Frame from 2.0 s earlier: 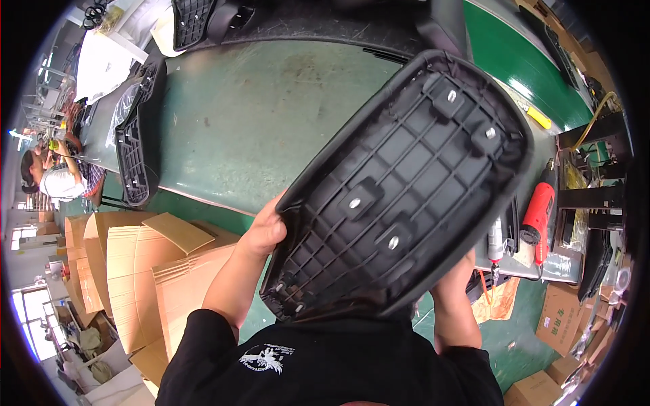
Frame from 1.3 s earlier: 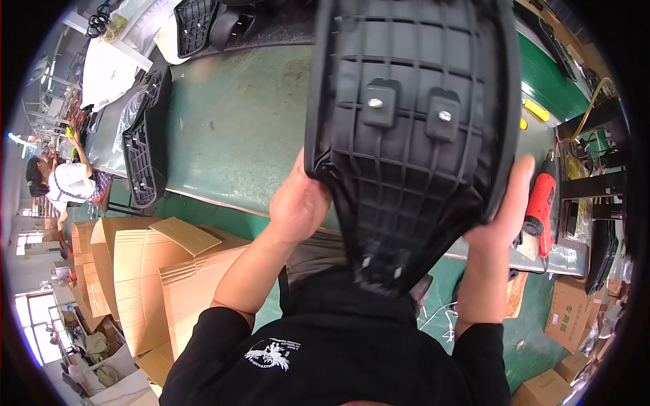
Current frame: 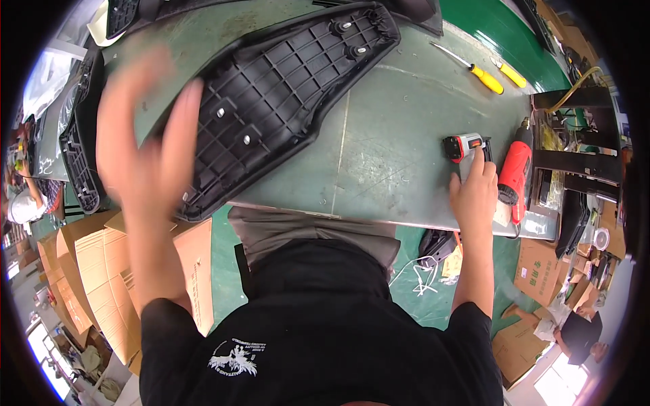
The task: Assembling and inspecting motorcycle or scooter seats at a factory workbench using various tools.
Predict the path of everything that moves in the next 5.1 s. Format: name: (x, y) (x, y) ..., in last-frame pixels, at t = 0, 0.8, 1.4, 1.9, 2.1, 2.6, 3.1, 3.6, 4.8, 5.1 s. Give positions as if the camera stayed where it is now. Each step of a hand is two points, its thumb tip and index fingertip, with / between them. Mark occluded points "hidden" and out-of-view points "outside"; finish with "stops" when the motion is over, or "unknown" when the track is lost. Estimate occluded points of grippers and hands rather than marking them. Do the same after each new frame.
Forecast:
black motorcycle seat: (262, 107) (292, 120) (296, 99) (299, 109) (278, 121) (266, 111) (258, 133) (288, 153) (287, 97) (276, 77)
silver and red pneumatic staple gun: (469, 154) (383, 203) (375, 186) (367, 174) (411, 169) (459, 155) (461, 166) stops
left hand: (214, 121)/(187, 85) (261, 148)/(324, 64) (274, 142)/(308, 70) (276, 143)/(311, 71) (251, 125)/(303, 53) (236, 105)/(244, 46) (213, 123)/(211, 131) (226, 148)/(243, 147) (208, 84)/(237, 67) (212, 97)/(241, 82)
right hand: (456, 173)/(479, 147) (381, 232)/(379, 225) (360, 213)/(361, 199) (363, 204)/(364, 188) (404, 199)/(408, 179) (424, 181)/(435, 165) (378, 198)/(379, 188) (408, 153)/(444, 94) (464, 91)/(496, 83) (546, 50)/(564, 55)

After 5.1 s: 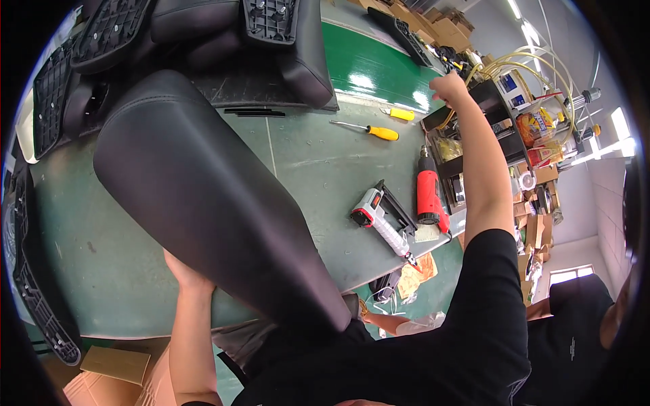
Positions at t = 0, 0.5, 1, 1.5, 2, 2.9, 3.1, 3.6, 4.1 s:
black motorcycle seat: (215, 198) (234, 200) (225, 208) (239, 221) (250, 219) (254, 217) (242, 219) (257, 215) (250, 213)
left hand: (164, 229)/(184, 208) (171, 209)/(201, 188) (166, 209)/(201, 189) unknown
right hand: (432, 86)/(448, 79) (362, 156)/(363, 135) (312, 286)/(306, 246) (304, 292)/(300, 250) (307, 282)/(296, 247) (316, 287)/(304, 253) (301, 294)/(295, 259) (297, 290)/(294, 250) (302, 292)/(295, 253)

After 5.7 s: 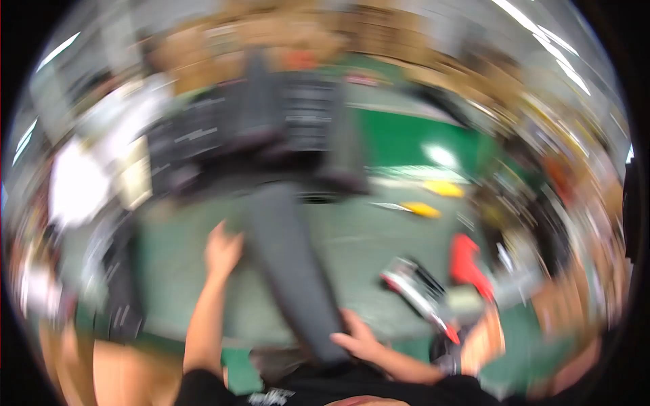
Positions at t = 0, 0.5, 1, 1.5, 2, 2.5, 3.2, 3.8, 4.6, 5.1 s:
black motorcycle seat: (292, 269) (291, 270) (307, 272) (285, 266) (284, 266) (285, 268) (282, 266) (283, 266) (283, 269) (292, 260)
right hand: (327, 336)/(332, 308) (327, 328)/(328, 302) (308, 334)/(314, 303) (313, 333)/(319, 304) (315, 334)/(321, 307) (315, 336)/(321, 307) (314, 338)/(322, 307) (316, 336)/(323, 306) (314, 336)/(322, 306) (341, 328)/(339, 302)

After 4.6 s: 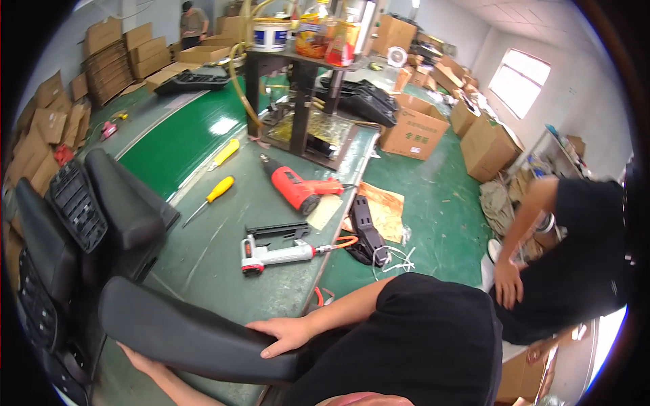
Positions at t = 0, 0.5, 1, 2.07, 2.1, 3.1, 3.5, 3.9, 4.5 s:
black motorcycle seat: (191, 337) (186, 324) (187, 337) outside outside (215, 365) (212, 366) (222, 378) (190, 373)
left hand: (118, 339)/(122, 323) (122, 326)/(133, 313) (129, 337)/(136, 335) outside outside (211, 399)/(180, 364) (203, 403)/(171, 365) (202, 405)/(171, 365) outside
right hand: (264, 356)/(243, 330) (272, 330)/(251, 312) (267, 350)/(243, 321) (253, 347)/(240, 344) (254, 350)/(242, 348) (264, 336)/(247, 331) (253, 337)/(237, 336) (252, 340)/(234, 335) (256, 333)/(231, 317)

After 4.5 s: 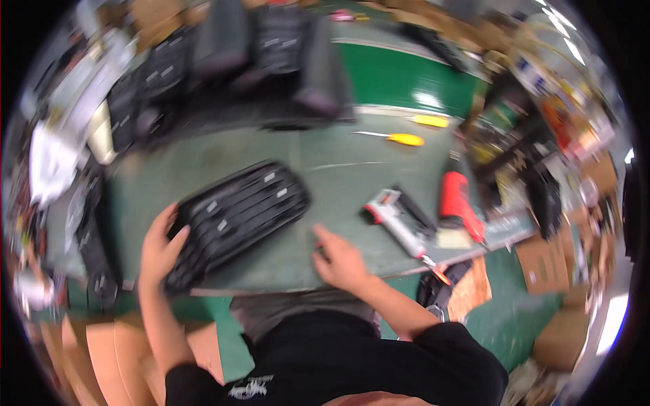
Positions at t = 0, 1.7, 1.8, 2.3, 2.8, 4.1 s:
black motorcycle seat: (232, 223) (194, 235) (224, 236) (284, 233) (249, 197) (235, 237)
black motorcycle seat: (96, 244) (96, 244) (96, 244) (108, 232) (201, 249) (206, 251)
left hand: (182, 233)/(171, 210) (142, 250)/(142, 243) (120, 255)/(111, 253) (113, 252)/(103, 249) (245, 283)/(238, 280) (235, 281)/(224, 257)
right hand: (314, 257)/(315, 227) (277, 326)/(259, 290) (283, 323)/(270, 287) (308, 319)/(307, 280) (341, 298)/(325, 244) (313, 321)/(301, 282)

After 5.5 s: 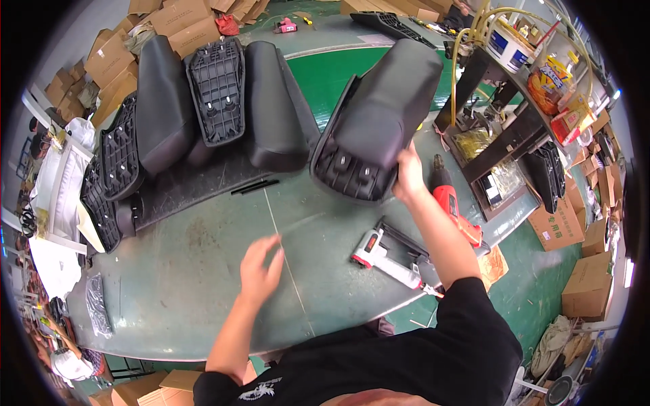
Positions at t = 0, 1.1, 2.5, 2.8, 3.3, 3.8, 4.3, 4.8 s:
black motorcycle seat: (391, 101) (405, 72) (410, 78) stops
black motorcycle seat: (350, 162) (384, 56) stops
left hand: (280, 254)/(276, 240) (256, 300)/(252, 290) (254, 303)/(251, 293) (255, 300)/(251, 290) (259, 296)/(253, 288) (261, 297)/(256, 289) (255, 296)/(251, 290) (250, 296)/(248, 290)
right hand: (389, 154)/(391, 130) (373, 97)/(393, 98) (383, 72)/(396, 92) (382, 83)/(394, 97) (274, 108)/(291, 78) (214, 221)/(201, 201) (307, 272)/(297, 262) (360, 241)/(358, 228)

